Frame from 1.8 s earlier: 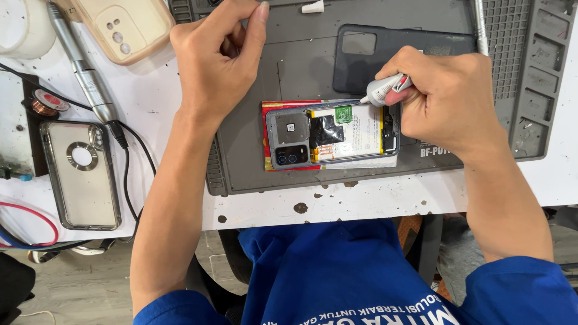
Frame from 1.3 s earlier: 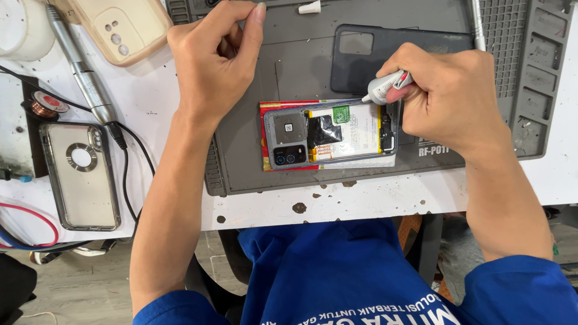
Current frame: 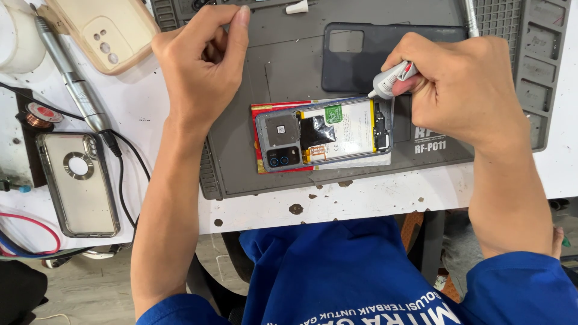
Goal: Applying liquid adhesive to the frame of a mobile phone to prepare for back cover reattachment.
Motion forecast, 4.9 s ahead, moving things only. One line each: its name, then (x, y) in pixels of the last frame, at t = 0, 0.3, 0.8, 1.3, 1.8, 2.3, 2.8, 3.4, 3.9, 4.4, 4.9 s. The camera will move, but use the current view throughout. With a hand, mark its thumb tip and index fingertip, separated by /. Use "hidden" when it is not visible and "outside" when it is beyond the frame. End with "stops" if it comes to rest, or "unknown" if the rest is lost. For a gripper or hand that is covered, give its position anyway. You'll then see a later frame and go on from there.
white glue tube: (394, 79) (396, 77) (416, 63) (456, 53) (429, 42) (429, 81) (418, 100) (412, 97) (416, 97) (421, 99) (424, 97)
left hand: (241, 12)/(244, 33) (241, 12)/(244, 33) (241, 12)/(244, 33) (245, 13)/(246, 33) (248, 16)/(248, 38) (250, 18)/(249, 38) stops
right hand: (431, 64)/(396, 73) (433, 61)/(399, 71) (439, 53)/(423, 51) (461, 56)/(435, 30) (426, 46)/(436, 17) (457, 17)/(439, 65) (406, 56)/(427, 86) (395, 56)/(426, 82) (397, 56)/(426, 85) (396, 61)/(427, 87) (397, 59)/(435, 85)

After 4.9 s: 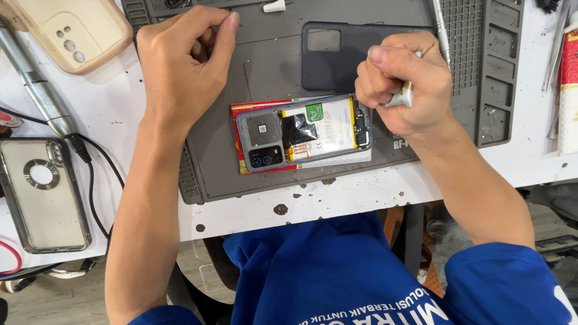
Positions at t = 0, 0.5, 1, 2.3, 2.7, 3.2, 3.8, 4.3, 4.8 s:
white glue tube: (400, 92) (401, 93) (399, 97) (395, 103) (394, 106) (406, 107) (416, 125) (415, 128) (415, 118)
right hand: (373, 56)/(409, 80) (373, 56)/(410, 82) (369, 62)/(409, 84) (361, 77)/(403, 94) (357, 85)/(401, 101) (370, 86)/(413, 101) (417, 91)/(434, 111) (413, 95)/(433, 110) (417, 81)/(435, 102)

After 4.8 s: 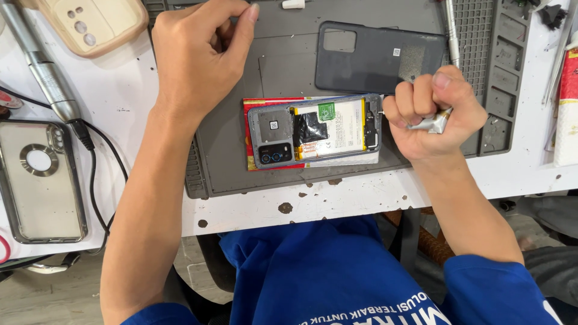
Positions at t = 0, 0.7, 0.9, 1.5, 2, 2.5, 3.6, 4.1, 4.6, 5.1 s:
white glue tube: (427, 121) (426, 131) (425, 136) (425, 140) (424, 145) (423, 151) (411, 163) (418, 155) (401, 135) (399, 164)
left hand: (247, 9)/(243, 30) (247, 10)/(235, 41) (246, 9)/(234, 40) (247, 9)/(236, 39) (246, 9)/(230, 42) (244, 10)/(217, 52) (240, 18)/(212, 50) unknown
right hand: (432, 84)/(448, 106) (429, 96)/(447, 114) (424, 102)/(443, 116) (421, 108)/(441, 121) (415, 115)/(439, 129) (413, 124)/(439, 132) (396, 142)/(425, 150) (430, 118)/(434, 137) (428, 147)/(436, 115) (408, 180)/(412, 161)

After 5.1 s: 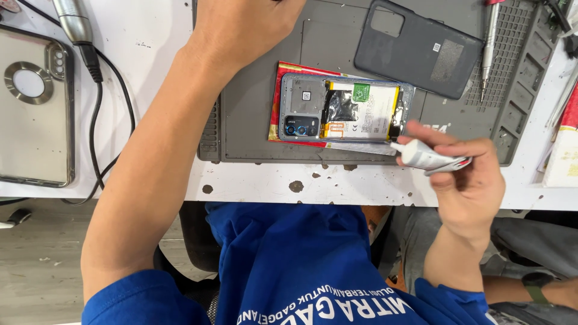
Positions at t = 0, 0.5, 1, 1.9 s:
right hand: (440, 174)/(442, 157) (436, 162)/(438, 157) (441, 153)/(443, 149) (439, 159)/(431, 148)

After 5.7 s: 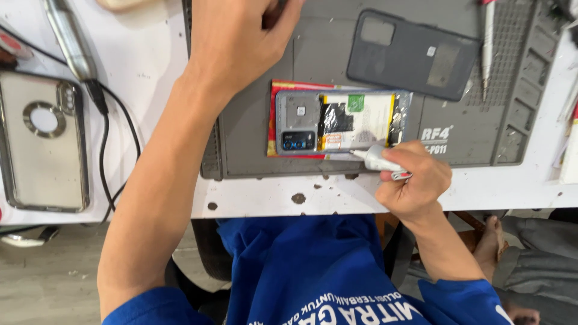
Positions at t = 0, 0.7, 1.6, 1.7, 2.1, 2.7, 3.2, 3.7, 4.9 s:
white glue tube: (382, 162) (378, 162) (366, 161) (365, 161) (359, 161) (351, 161) (344, 161) (341, 161) (324, 160)
left hand: outside/(261, 23) outside/(289, 12) outside/(285, 14) outside/(284, 15) outside/(279, 19) outside/(280, 20) outside/(279, 22) (296, 2)/(283, 19) outside/(279, 14)
right hand: (392, 158)/(389, 153) (390, 160)/(385, 155) (379, 157)/(372, 155) (380, 160)/(371, 155) (375, 157)/(366, 155) (367, 159)/(355, 154) (360, 157)/(349, 155) (360, 160)/(345, 154) (342, 158)/(325, 154)

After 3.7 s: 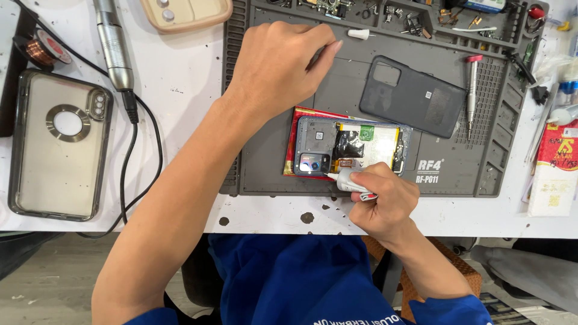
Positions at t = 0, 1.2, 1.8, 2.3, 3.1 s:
white glue tube: (353, 183) (339, 182) (332, 181) (327, 182) (324, 170)
right hand: (370, 184)/(359, 177) (354, 181)/(342, 176) (350, 183)/(333, 177) (341, 177)/(329, 177) (356, 175)/(326, 164)

